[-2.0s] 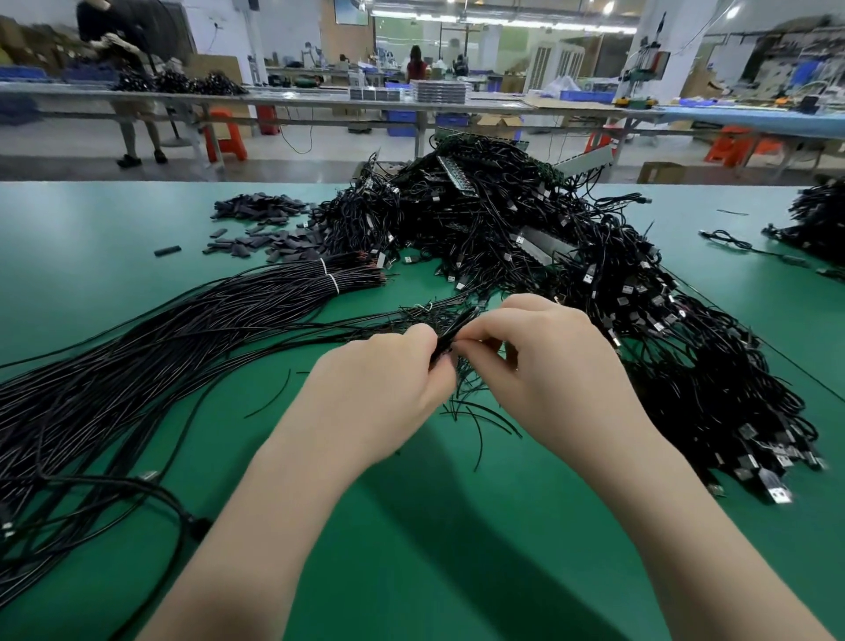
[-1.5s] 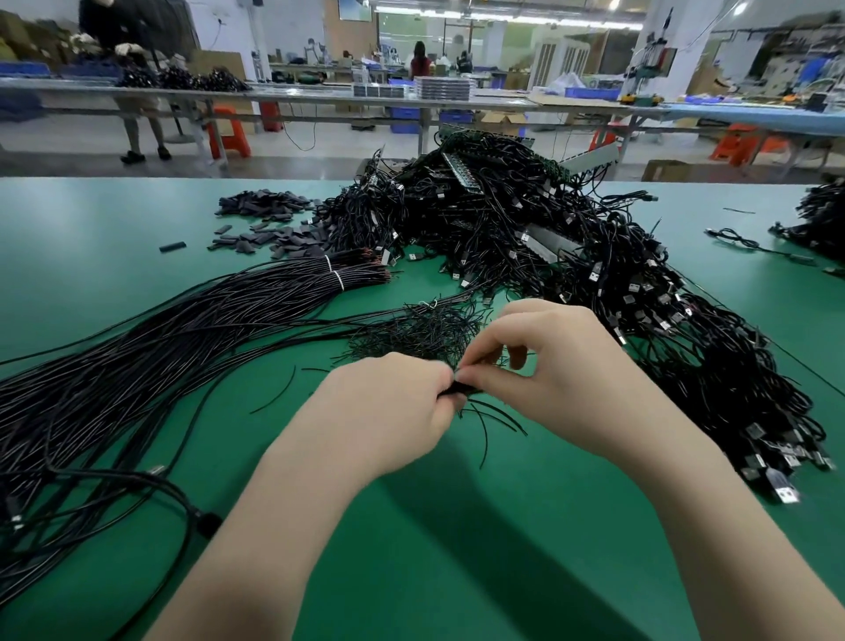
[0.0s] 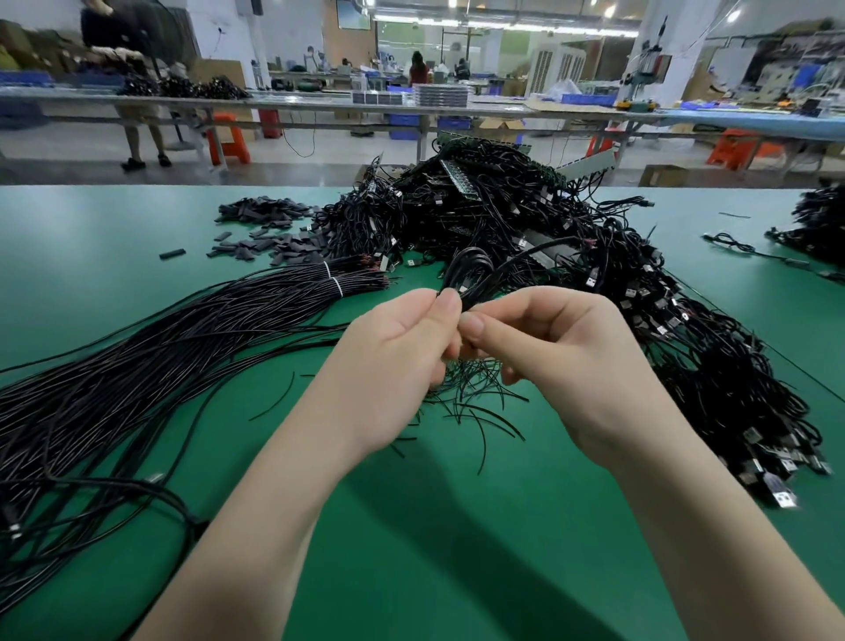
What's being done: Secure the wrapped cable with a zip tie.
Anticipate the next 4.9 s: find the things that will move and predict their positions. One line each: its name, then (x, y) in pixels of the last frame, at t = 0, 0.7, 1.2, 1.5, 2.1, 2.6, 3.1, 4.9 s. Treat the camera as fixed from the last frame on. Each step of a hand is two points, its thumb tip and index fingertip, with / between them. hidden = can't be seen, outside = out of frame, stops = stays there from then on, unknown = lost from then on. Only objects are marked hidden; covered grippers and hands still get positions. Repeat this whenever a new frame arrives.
black USB cable: (462, 299) (457, 310) (438, 330) (439, 325) (455, 275) (460, 275) (450, 300) (439, 285)
thin black twist tie: hidden (461, 319) (447, 333) (460, 327) (466, 301) (476, 294) (460, 303) (457, 290)
left hand: (456, 288)/(446, 354) (452, 292)/(447, 328) (441, 316)/(418, 338) (441, 306)/(414, 333) (447, 273)/(433, 303) (455, 275)/(450, 304) (447, 282)/(430, 315) (430, 267)/(412, 302)
right hand: (461, 324)/(462, 333) (459, 328)/(475, 333) (475, 331)/(468, 332) (493, 334)/(466, 345) (478, 310)/(457, 321) (462, 312)/(469, 304) (500, 298)/(486, 301) (487, 291)/(482, 275)

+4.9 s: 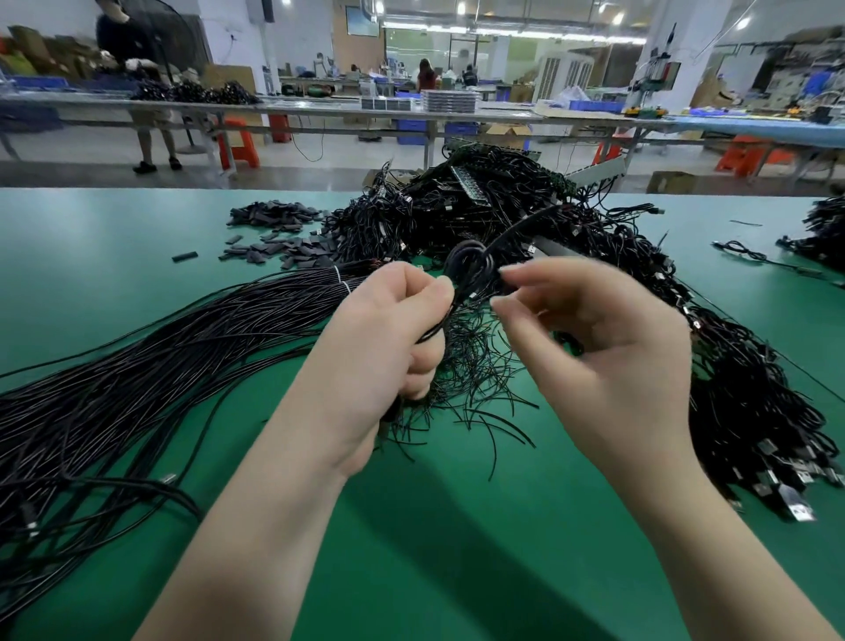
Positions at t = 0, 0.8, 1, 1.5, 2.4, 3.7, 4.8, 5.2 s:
black USB cable: (458, 292) (485, 283) (477, 286) (446, 271) (472, 293) (468, 302) (478, 323) (806, 257)
thin black twist tie: (475, 297) (490, 308) (478, 312) (451, 297) (492, 303) (479, 293) (480, 308) hidden
left hand: (448, 275)/(431, 308) (479, 287)/(480, 299) (469, 283)/(456, 310) (439, 273)/(439, 298) (478, 293)/(485, 281) (475, 289)/(502, 319) (478, 300)/(512, 333) (440, 294)/(454, 276)
right hand: (505, 298)/(500, 283) (511, 319)/(494, 320) (468, 328)/(484, 325) (489, 306)/(456, 332) (483, 311)/(486, 318) (480, 317)/(475, 295) (475, 317)/(453, 297) (804, 260)/(777, 257)

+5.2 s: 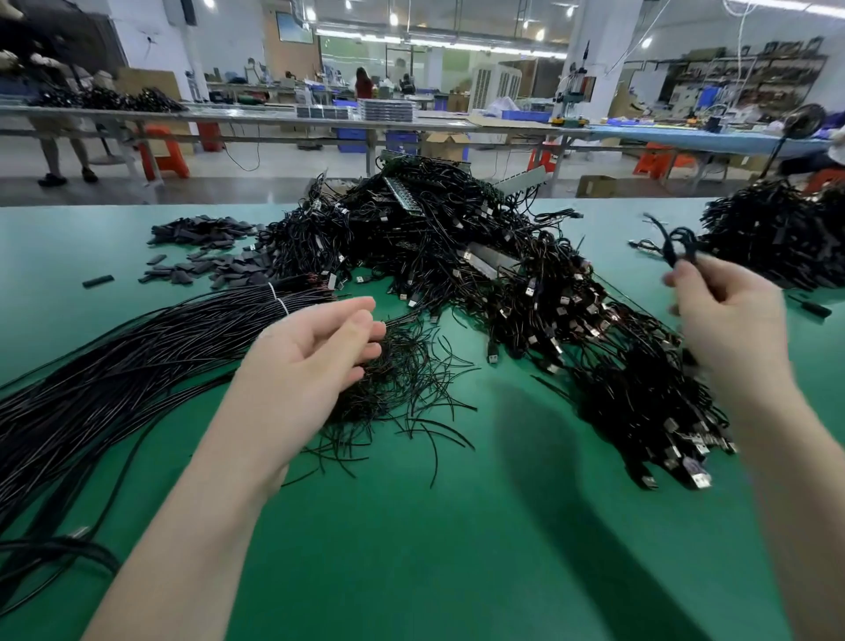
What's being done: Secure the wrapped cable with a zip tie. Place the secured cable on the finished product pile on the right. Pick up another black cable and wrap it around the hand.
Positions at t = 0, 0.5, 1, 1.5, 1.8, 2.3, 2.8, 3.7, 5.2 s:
black USB cable: hidden hidden hidden (119, 376) outside (211, 170) (356, 347) (351, 441) (333, 417)
left hand: (361, 311)/(374, 293) (235, 282)/(235, 256) (152, 406)/(157, 387) (111, 374)/(111, 379) outside (153, 229)/(153, 210) (183, 338)/(177, 351) (334, 283)/(388, 289) (376, 346)/(419, 446)
right hand: (681, 261)/(662, 258) (672, 301)/(674, 342) (435, 435)/(437, 411) (437, 424)/(447, 434) (438, 425)/(448, 432) (288, 142)/(270, 148) (595, 338)/(646, 363) (327, 377)/(338, 401) (380, 387)/(449, 424)

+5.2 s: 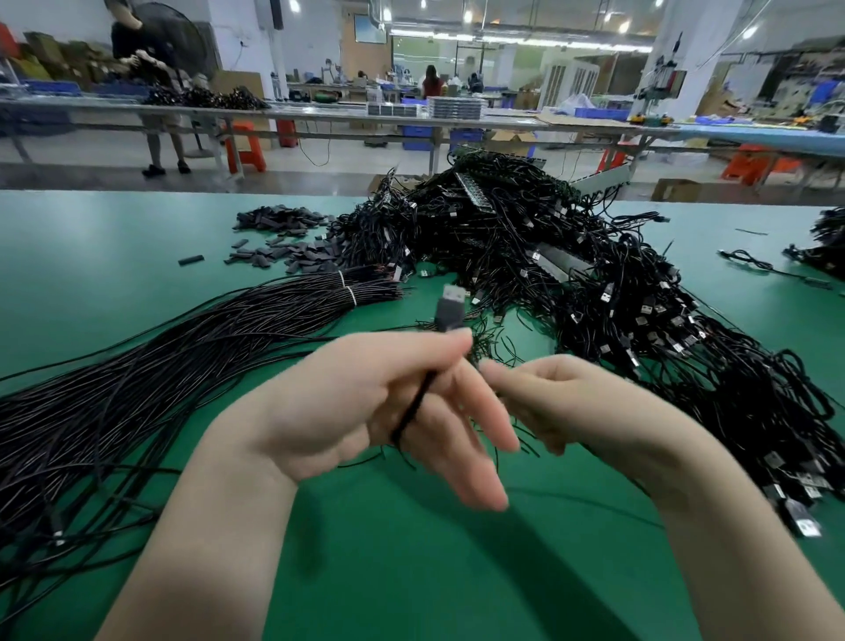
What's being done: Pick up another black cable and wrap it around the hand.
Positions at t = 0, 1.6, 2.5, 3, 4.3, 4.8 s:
black USB cable: (416, 403) (434, 421) (454, 371) (408, 324) (489, 449) (438, 438)
left hand: (470, 335)/(511, 443) (489, 353)/(505, 457) (478, 363)/(499, 427) (401, 250)/(471, 271) (492, 465)/(481, 432) (405, 430)/(409, 433)
right hand: (462, 379)/(529, 425) (484, 366)/(529, 412) (487, 336)/(495, 389) (436, 365)/(439, 417) (461, 455)/(491, 490) (456, 418)/(454, 441)

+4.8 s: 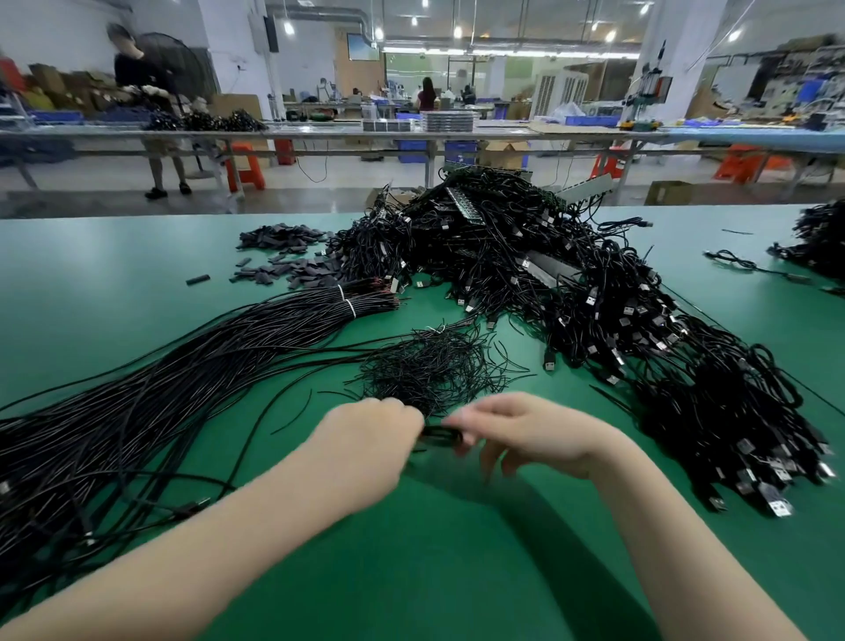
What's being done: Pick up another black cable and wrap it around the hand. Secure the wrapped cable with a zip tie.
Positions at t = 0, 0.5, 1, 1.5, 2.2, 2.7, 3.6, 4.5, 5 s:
black USB cable: (433, 436) (366, 295) (402, 315) (408, 320) (416, 328) (417, 330) (440, 347) (535, 447) (434, 328)
thin black twist tie: hidden hidden hidden hidden (497, 407) (501, 390) (454, 351) (520, 468) (439, 350)
left hand: (403, 430)/(407, 432) (372, 305)/(384, 323) (400, 320)/(393, 355) (406, 327)/(393, 360) (412, 332)/(398, 363) (414, 335)/(399, 365) (442, 351)/(418, 383) (542, 460)/(517, 489) (431, 328)/(433, 367)
right hand: (449, 416)/(449, 439) (509, 403)/(515, 410) (513, 399)/(514, 391) (517, 408)/(509, 413) (520, 406)/(516, 412) (508, 380)/(511, 391) (466, 343)/(468, 341) (506, 409)/(504, 420) (445, 347)/(444, 361)

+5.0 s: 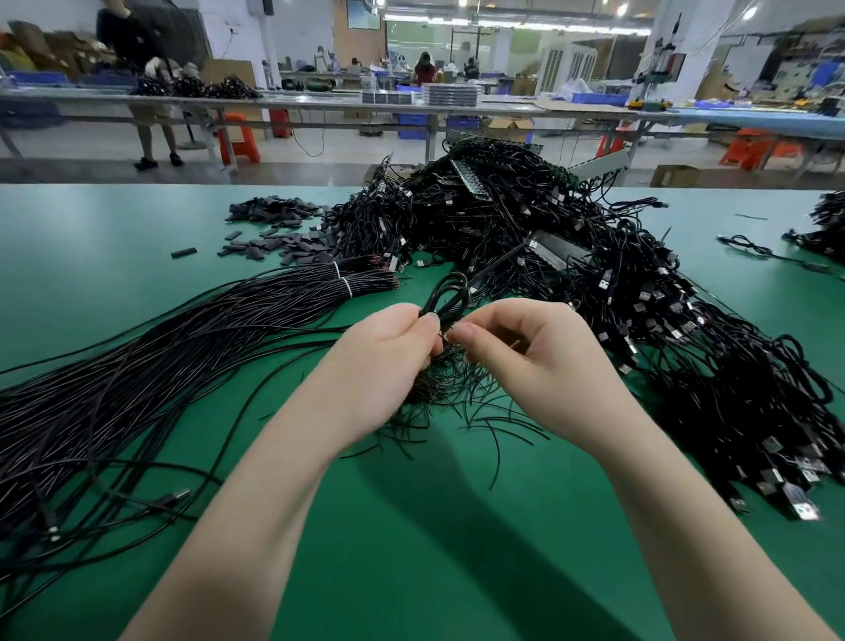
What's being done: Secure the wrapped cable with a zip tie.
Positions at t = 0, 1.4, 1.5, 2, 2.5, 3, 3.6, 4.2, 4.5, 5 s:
black USB cable: (440, 311) (441, 318) (435, 325) (425, 313) (389, 373) (413, 331) (424, 325) (410, 338) (418, 302) (439, 304)
thin black twist tie: (445, 336) (468, 326) (461, 330) (443, 329) (421, 350) (436, 325) (446, 327) (431, 331) (451, 298) (467, 297)
left hand: (437, 311)/(438, 355) (475, 303)/(474, 314) (469, 304)/(464, 322) (441, 284)/(413, 329) (438, 332)/(417, 376) (435, 325)/(458, 318) (450, 320)/(466, 308) (451, 334)/(459, 334) (450, 296)/(443, 272) (471, 314)/(450, 275)
right hand: (453, 332)/(451, 349) (445, 339)/(460, 341) (447, 338)/(459, 347) (436, 341)/(447, 350) (448, 347)/(444, 375) (454, 322)/(439, 321) (449, 343)/(448, 346) (461, 311)/(456, 328) (462, 295)/(450, 305) (458, 307)/(456, 304)

